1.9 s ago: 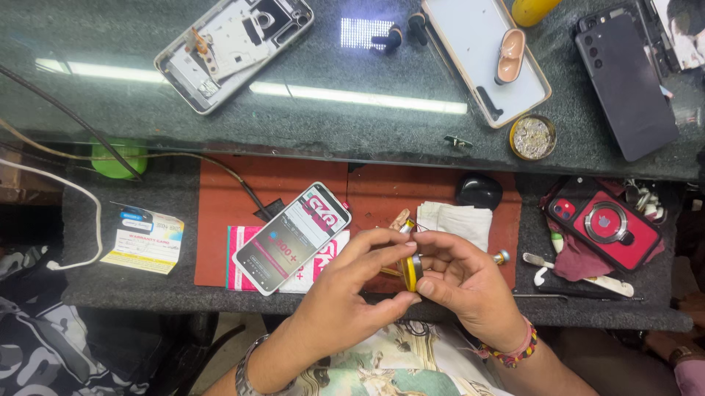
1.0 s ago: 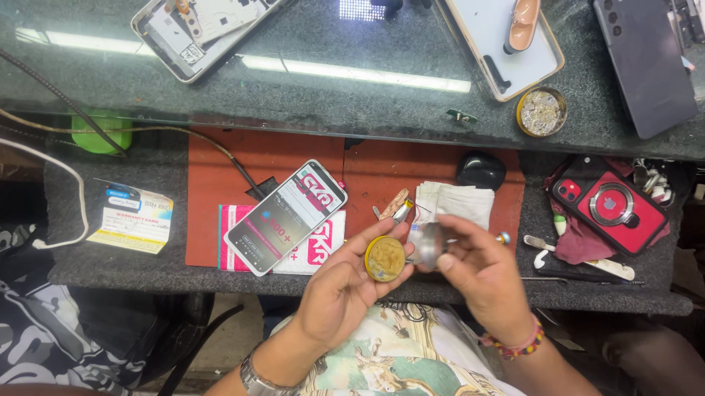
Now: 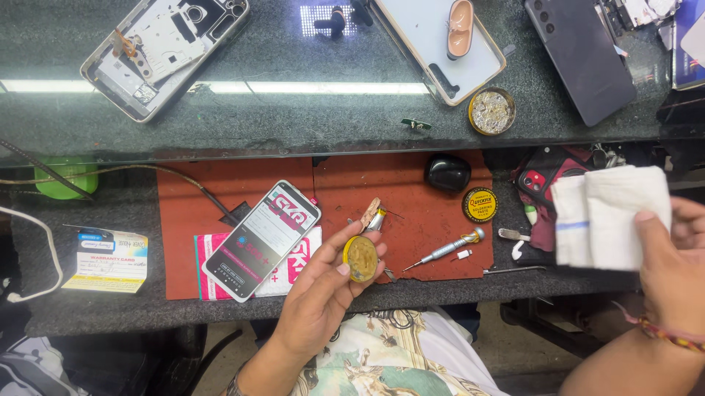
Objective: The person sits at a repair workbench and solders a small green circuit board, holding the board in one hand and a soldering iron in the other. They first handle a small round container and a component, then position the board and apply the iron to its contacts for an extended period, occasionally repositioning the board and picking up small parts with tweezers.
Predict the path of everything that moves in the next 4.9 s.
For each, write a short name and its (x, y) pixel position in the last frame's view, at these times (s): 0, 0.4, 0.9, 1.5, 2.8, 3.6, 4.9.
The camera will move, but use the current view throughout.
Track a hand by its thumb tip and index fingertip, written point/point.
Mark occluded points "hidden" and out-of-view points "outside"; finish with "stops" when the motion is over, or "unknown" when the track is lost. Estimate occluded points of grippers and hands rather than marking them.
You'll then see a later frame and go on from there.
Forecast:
round yellow tin of soldering paste: (360, 259) (349, 248) (350, 257) (369, 263) (385, 252) hidden (292, 257)
thin metal spatula: hidden (384, 267) (403, 268) (430, 270) (440, 262) (546, 175) (382, 268)
left hand: (345, 266)/(360, 224) (327, 255)/(344, 216) (329, 269)/(347, 222) (359, 287)/(366, 235) (372, 273)/(382, 223) (438, 211)/(436, 150) (273, 236)/(301, 214)
right hand: (645, 215)/(662, 204) (415, 269)/(415, 259) (384, 270)/(383, 249) (414, 274)/(426, 264) (427, 265)/(438, 258) (530, 175)/(546, 174) (382, 279)/(381, 264)

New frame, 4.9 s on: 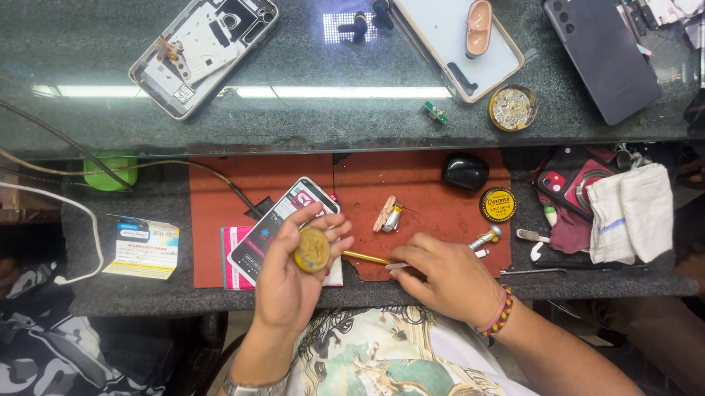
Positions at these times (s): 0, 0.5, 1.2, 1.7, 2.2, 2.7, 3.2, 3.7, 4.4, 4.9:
round yellow tin of soldering paste: (312, 250) (352, 254) (361, 249) (387, 260) (377, 270) hidden hidden hidden hidden hidden
round yellow and black tin lid: (498, 205) (498, 205) (499, 206) (395, 260) (382, 274) hidden hidden hidden hidden hidden
thin metal spatula: (399, 265) (491, 231) hidden hidden hidden hidden hidden (459, 223) (473, 230) (473, 230)
peach earbud case insert with battery: (388, 215) (388, 215) (388, 215) (388, 215) (388, 215) (388, 215) (388, 215) (388, 215) (401, 202) (385, 196)
left hand: (294, 229)/(321, 209) (325, 231)/(363, 226) (336, 228)/(376, 214) (362, 237)/(406, 223) (384, 274)/(377, 224) (374, 271)/(355, 220) (381, 276)/(381, 240) (387, 247)/(375, 209) (418, 217)/(405, 170) (404, 211)/(383, 164)
right hand: (398, 276)/(397, 261) (466, 222)/(470, 212) (470, 225)/(495, 183) (395, 291)/(395, 245) (395, 279)/(388, 256) outside (405, 255)/(396, 239) (454, 233)/(455, 213) (505, 142)/(529, 108) (506, 145)/(533, 119)

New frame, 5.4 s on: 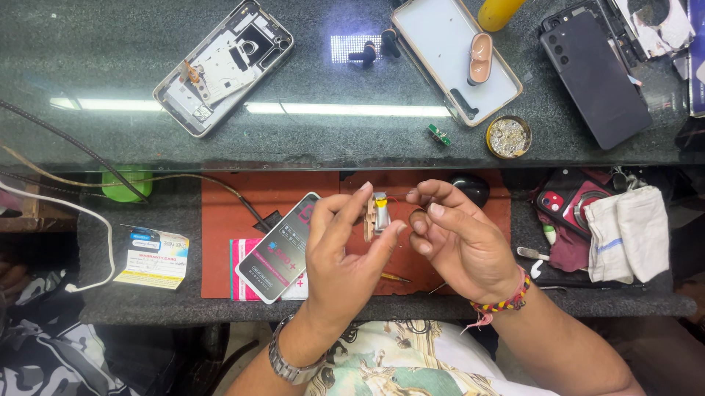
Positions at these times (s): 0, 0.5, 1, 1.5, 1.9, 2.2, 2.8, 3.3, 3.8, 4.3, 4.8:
peach earbud case insert with battery: (376, 213) (386, 234) (383, 234) (385, 242) (391, 253) (389, 255) (389, 256) (390, 257) (398, 238) (377, 206) (391, 152)
left hand: (398, 229)/(368, 185) (406, 249)/(380, 206) (402, 250)/(377, 205) (406, 260)/(378, 217) (413, 270)/(388, 235) (411, 272)/(386, 238) (411, 274)/(384, 238) (409, 279)/(382, 243) (381, 247)/(382, 223) (363, 216)/(361, 202) (380, 146)/(378, 141)
right hand: (438, 209)/(425, 190) (444, 206)/(433, 214) (519, 158)/(523, 151) (452, 239)/(452, 214) (436, 254)/(439, 237) (433, 253)/(439, 243) (432, 257)/(449, 240) (413, 262)/(408, 264) (451, 236)/(431, 253) (472, 219)/(477, 209) (441, 149)/(449, 130)

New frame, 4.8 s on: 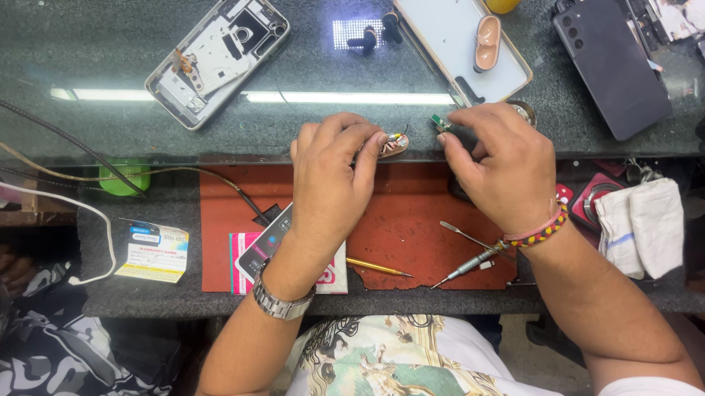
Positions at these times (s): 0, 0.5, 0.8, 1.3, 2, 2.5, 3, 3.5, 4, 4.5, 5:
small green circuit board: (443, 124) (415, 159) (399, 141) (403, 185) (392, 198) (393, 194) (388, 184) (395, 151) (389, 144) (391, 146) (397, 203)
peach earbud case insert with battery: (392, 144) (381, 143) (379, 142) stops
left hand: (381, 139)/(379, 133) (376, 164)/(362, 120) (374, 163)/(364, 118) (373, 162)/(362, 118) (388, 215)/(380, 188) (386, 212)/(384, 189) (387, 199)/(370, 166) (381, 177)/(364, 140) (385, 168)/(375, 136) (375, 160)/(375, 144) (377, 214)/(377, 207)
right hand: (445, 140)/(453, 121) (424, 167)/(427, 154) (409, 152)/(412, 136) (421, 185)/(413, 182) (412, 196)/(402, 191) (412, 210)/(408, 188) (408, 197)/(408, 175) (415, 162)/(415, 143) (412, 147)/(410, 136) (414, 155)/(413, 140) (416, 207)/(416, 200)

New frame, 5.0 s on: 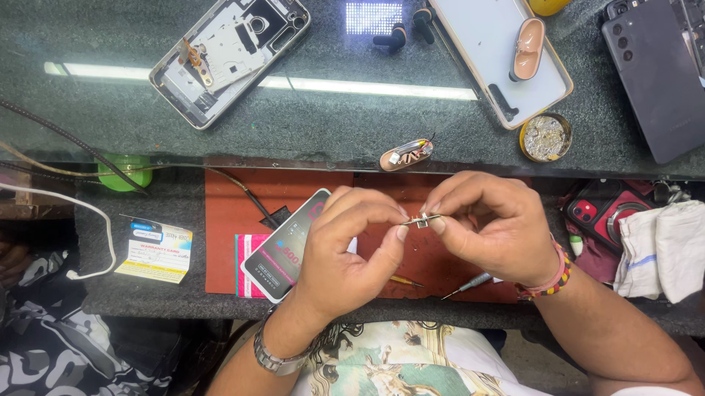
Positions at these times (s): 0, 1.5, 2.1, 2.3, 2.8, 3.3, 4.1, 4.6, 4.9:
small green circuit board: (420, 221) (414, 160) (420, 166) (424, 188) (435, 229) (437, 232) (419, 241) (418, 241) (424, 239)
left hand: (398, 231)/(398, 224) (399, 176)/(395, 156) (403, 182)/(402, 162) (405, 202)/(402, 187) (411, 245)/(414, 234) (405, 241)/(418, 239) (405, 222)/(415, 224) (403, 224)/(419, 236) (411, 216)/(434, 231)
right hand: (437, 223)/(439, 217) (433, 163)/(433, 146) (437, 172)/(437, 152) (448, 196)/(445, 175) (458, 230)/(455, 218) (464, 231)/(457, 221) (423, 272)/(435, 250) (415, 261)/(432, 242) (418, 258)/(430, 237)

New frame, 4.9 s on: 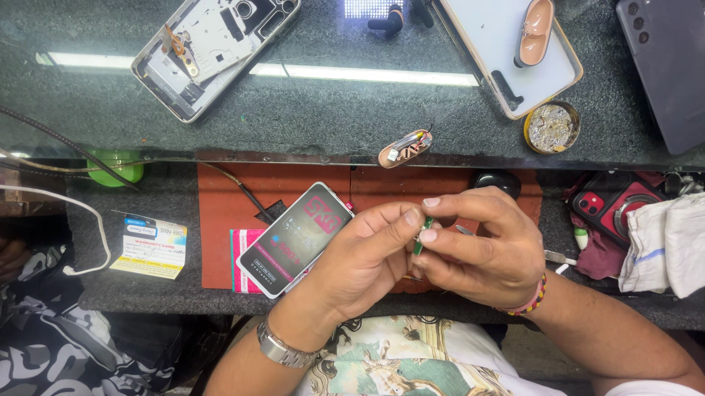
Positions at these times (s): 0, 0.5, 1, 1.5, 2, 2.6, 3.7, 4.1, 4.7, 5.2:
small green circuit board: (422, 235) (421, 226) (454, 163) (447, 151) (455, 153) stops
peach earbud case insert with battery: (404, 148) (404, 148) (413, 146) (397, 141) (400, 151) (410, 137) (390, 144) stops
left hand: (409, 212)/(432, 226) (410, 205)/(427, 215) (411, 167)/(402, 136) (399, 163)/(397, 149) (412, 168)/(402, 151) (412, 161)/(417, 143) outside unknown
right hand: (415, 254)/(427, 234) (425, 230)/(434, 220) (459, 162)/(466, 159) (450, 162)/(452, 150) (459, 165)/(461, 153) (453, 234)/(455, 225) (434, 246)/(433, 238) (433, 248)/(431, 240) (466, 317)/(476, 312) (474, 245)/(533, 231)

